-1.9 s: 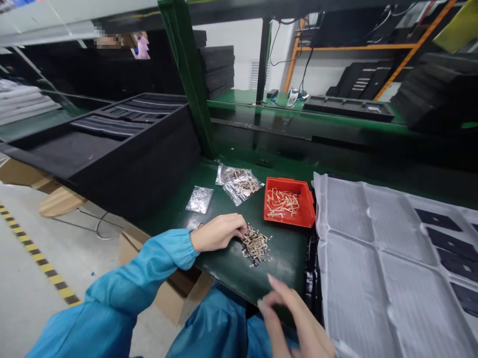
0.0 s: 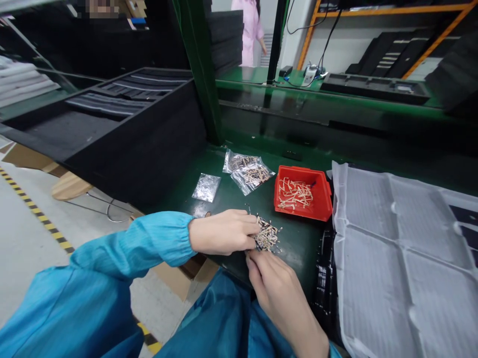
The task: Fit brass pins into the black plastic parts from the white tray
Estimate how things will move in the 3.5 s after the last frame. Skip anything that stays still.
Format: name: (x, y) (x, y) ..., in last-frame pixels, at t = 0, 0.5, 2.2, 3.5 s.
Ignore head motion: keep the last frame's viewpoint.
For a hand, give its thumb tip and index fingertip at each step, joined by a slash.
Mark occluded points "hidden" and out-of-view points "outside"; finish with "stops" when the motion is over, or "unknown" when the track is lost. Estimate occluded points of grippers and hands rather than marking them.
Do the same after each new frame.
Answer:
black plastic part: outside outside outside (316, 301)
left hand: (248, 245)/(245, 248) (254, 248)/(252, 249) (286, 290)/(290, 238) (363, 310)/(366, 288)
right hand: (253, 262)/(245, 265) (255, 262)/(249, 275) unknown

